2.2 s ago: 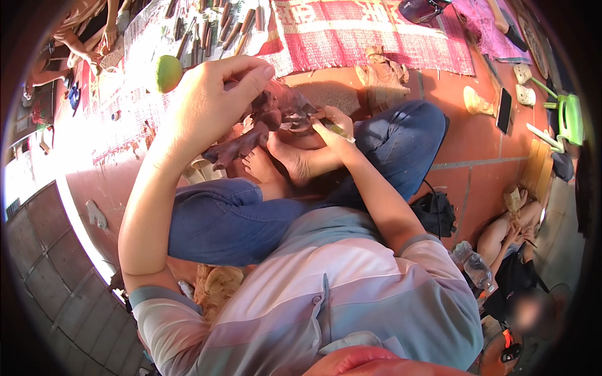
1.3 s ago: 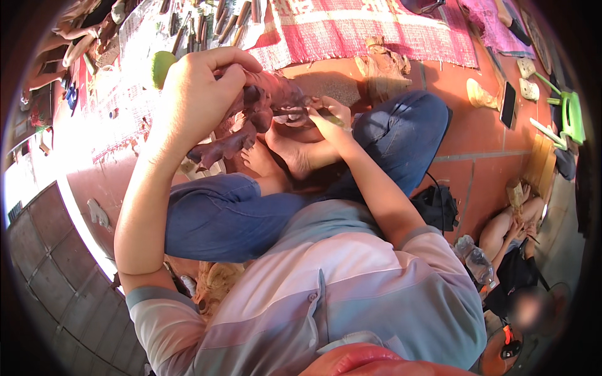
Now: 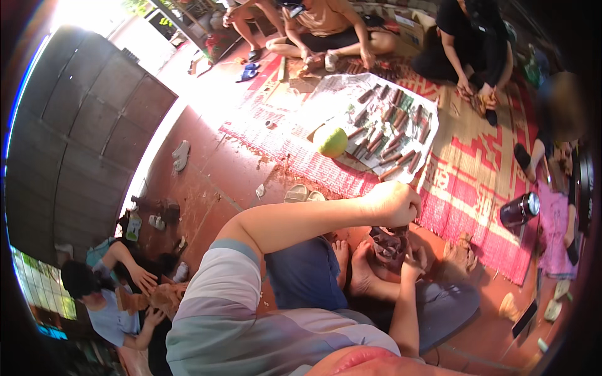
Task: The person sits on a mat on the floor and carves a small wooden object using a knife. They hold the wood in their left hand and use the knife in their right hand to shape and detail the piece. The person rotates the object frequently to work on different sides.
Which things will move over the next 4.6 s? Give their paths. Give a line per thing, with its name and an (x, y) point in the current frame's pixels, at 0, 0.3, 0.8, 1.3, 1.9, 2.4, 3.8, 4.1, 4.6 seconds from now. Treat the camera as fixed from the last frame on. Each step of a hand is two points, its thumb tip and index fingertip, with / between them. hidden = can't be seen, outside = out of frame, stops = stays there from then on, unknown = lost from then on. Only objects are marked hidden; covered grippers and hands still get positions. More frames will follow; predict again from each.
dark reddish wooden statue: (389, 241) (384, 243) (385, 239) (389, 242) (396, 231) (394, 229) (384, 228) stops
flat metal carving knife: (410, 256) (404, 262) (411, 274) (413, 275) (409, 272) (408, 254) (450, 265) (452, 262) (458, 269)
left hand: (410, 209)/(412, 212) (405, 215)/(409, 219) (411, 214)/(411, 215) (402, 235)/(397, 211) (370, 232)/(399, 200) (391, 221)/(394, 204) (388, 182)/(388, 184) (304, 177)/(315, 173) (248, 242)/(261, 232)
right hand: (407, 246)/(409, 248) (399, 253)/(402, 255) (402, 261)/(402, 265) (404, 262)/(405, 264) (401, 252)/(402, 253) (399, 235)/(398, 238) (445, 255)/(446, 250) (442, 254)/(444, 249) (448, 259)/(446, 256)

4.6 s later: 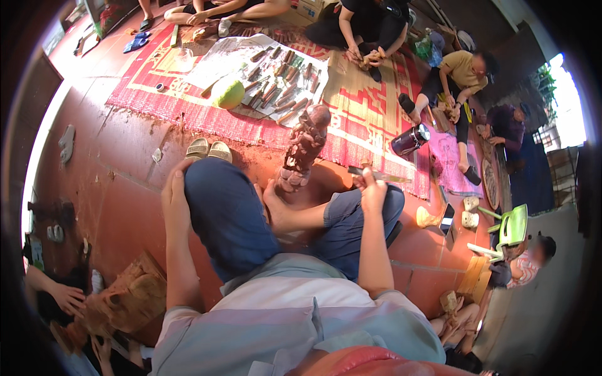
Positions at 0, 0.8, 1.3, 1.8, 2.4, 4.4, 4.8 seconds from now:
flat metal carving knife: (379, 176) (335, 135) (357, 136) (360, 125) (367, 115) (347, 125) (350, 120)
left hand: (179, 171)/(189, 161) (318, 144)/(304, 109) (327, 142)/(307, 120) (319, 141)/(300, 129) stops
right hand: (367, 169)/(364, 168) (323, 132)/(324, 126) (329, 132)/(332, 127) (336, 121)/(337, 119) (346, 109)/(347, 108) (326, 120)/(327, 116) (332, 113)/(335, 110)

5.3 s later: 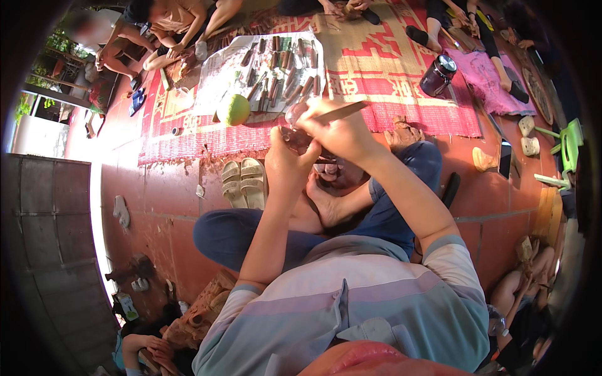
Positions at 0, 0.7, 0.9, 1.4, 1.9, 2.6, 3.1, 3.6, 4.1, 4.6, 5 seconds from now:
flat metal carving knife: (334, 115) (346, 103) (336, 114) (360, 100) (368, 88) (336, 119) (370, 99) (363, 109) (374, 110) (326, 128) (365, 111)
right hand: (305, 119)/(306, 111) (314, 112)/(317, 108) (305, 128)/(309, 118) (314, 112)/(315, 106) (331, 97)/(332, 95) (308, 125)/(311, 121) (323, 105)/(326, 103) (320, 104)/(324, 98) (326, 102)/(328, 98) (309, 132)/(306, 124) (321, 114)/(323, 107)

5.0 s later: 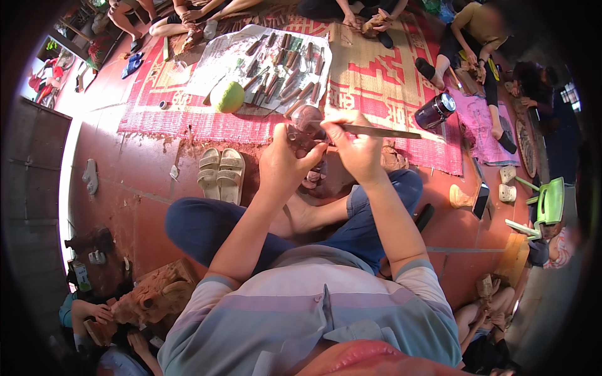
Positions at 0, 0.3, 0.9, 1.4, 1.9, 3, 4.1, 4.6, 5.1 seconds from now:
dark reddish wooden statue: (309, 141) (307, 140) (316, 143) (320, 145) (316, 142) stops
flat metal carving knife: (372, 132) (362, 127) (403, 172) (374, 190) (359, 189) (394, 197) (422, 176) stops
left hand: (322, 147)/(295, 139) (323, 146)/(295, 138) (289, 133)/(285, 104) (288, 116)/(293, 103) (181, 123)/(190, 113) (319, 161)/(297, 166) (547, 312)/(523, 292) unknown
right hand: (328, 124)/(331, 117) (340, 116)/(341, 111) (378, 157)/(374, 153) (350, 179)/(351, 173) (339, 187)/(339, 181) (375, 189)/(374, 184) (406, 165)/(408, 160) stops

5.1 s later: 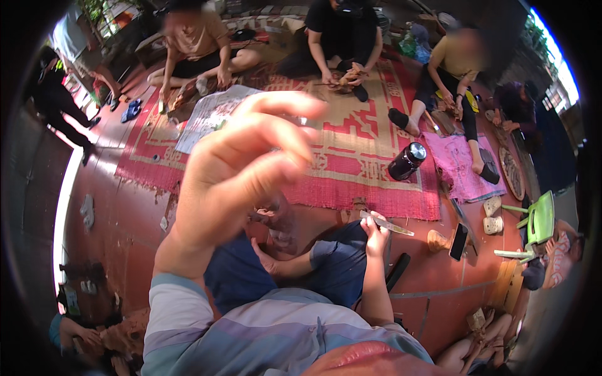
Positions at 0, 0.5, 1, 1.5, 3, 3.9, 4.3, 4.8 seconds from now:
dark reddish wooden statue: (276, 214) (276, 216) (279, 212) (295, 214) (304, 211) (303, 220) (308, 217) (307, 216)
flat metal carving knife: (387, 225) (375, 224) (387, 226) (373, 224) (367, 205) (337, 217) (345, 209) (379, 216)
left hand: (303, 169)/(301, 168) (255, 210)/(235, 191) (261, 206)/(261, 196) (286, 212)/(293, 201) (306, 213)/(306, 199) (310, 198)/(303, 188) (314, 198)/(307, 184) (309, 201)/(304, 186)
right hand: (371, 217)/(372, 213) (371, 216)/(370, 208) (377, 217)/(371, 212) (352, 209)/(353, 205) (334, 187)/(335, 183) (322, 199)/(323, 198) (326, 205)/(326, 200) (346, 195)/(350, 194)

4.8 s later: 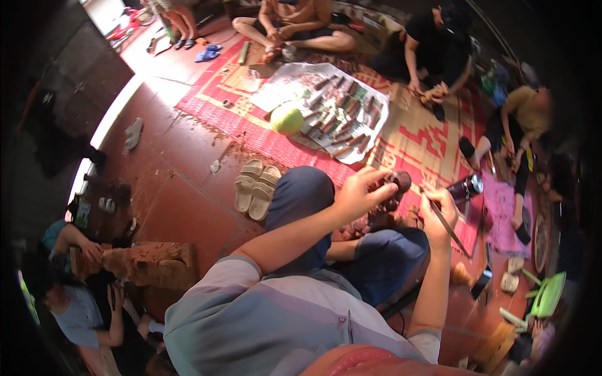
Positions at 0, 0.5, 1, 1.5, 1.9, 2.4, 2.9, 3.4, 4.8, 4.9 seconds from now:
flat metal carving knife: (445, 224) (411, 220) (427, 223) (405, 206) (439, 224) (404, 203) (401, 207) (440, 220) (411, 192) (437, 184)
left hand: (391, 189)/(389, 174) (392, 188)/(388, 177) (380, 181)/(384, 173) (375, 175)/(375, 169) (386, 218)/(374, 195) (398, 220)/(394, 185) (393, 211)/(394, 189) (390, 208)/(391, 184) stops
right hand: (424, 195)/(428, 195) (399, 207)/(402, 201) (406, 198)/(410, 197) (394, 193)/(397, 192) (417, 195)/(420, 191) (395, 196)/(400, 192) (393, 201)/(397, 196) (416, 191)/(419, 192) (395, 184)/(395, 180) (407, 178)/(409, 175)

